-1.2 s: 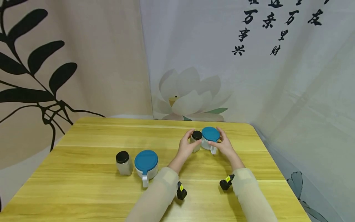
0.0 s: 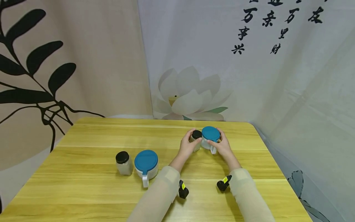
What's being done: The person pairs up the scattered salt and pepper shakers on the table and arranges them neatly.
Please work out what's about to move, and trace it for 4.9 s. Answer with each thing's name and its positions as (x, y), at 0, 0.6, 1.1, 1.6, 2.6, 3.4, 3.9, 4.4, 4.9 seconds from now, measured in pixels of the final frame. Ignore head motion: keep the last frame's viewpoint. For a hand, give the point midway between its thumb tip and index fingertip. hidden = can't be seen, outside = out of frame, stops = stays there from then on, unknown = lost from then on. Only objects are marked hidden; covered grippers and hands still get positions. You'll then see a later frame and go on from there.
small glass shaker with black lid: (196, 140) (196, 140) (195, 141) (194, 142) (195, 143) (194, 145) (195, 146) (195, 148) (196, 152)
white seasoning jar with blue lid: (210, 138) (211, 139) (211, 139) (211, 139) (213, 140) (215, 142) (217, 144) (217, 146) (219, 149)
left hand: (195, 133) (196, 133) (194, 134) (194, 135) (194, 137) (194, 138) (194, 139) (195, 142) (195, 145)
right hand: (209, 134) (209, 134) (210, 135) (211, 135) (212, 136) (213, 138) (215, 140) (217, 143) (219, 146)

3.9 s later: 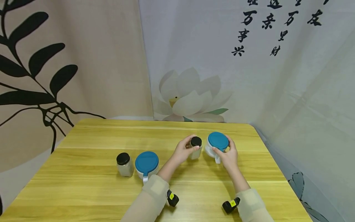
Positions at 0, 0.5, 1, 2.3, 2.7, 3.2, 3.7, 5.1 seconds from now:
small glass shaker with black lid: (195, 147) (196, 150) (196, 153) (197, 160) (196, 161) (194, 162) (193, 163) (191, 164)
white seasoning jar with blue lid: (217, 145) (218, 148) (220, 151) (222, 158) (221, 160) (219, 162) (216, 164) (213, 165)
left hand: (194, 141) (195, 143) (196, 146) (197, 154) (196, 155) (195, 156) (194, 157) (191, 158)
right hand: (216, 141) (217, 144) (219, 147) (222, 154) (221, 156) (219, 159) (216, 161) (211, 162)

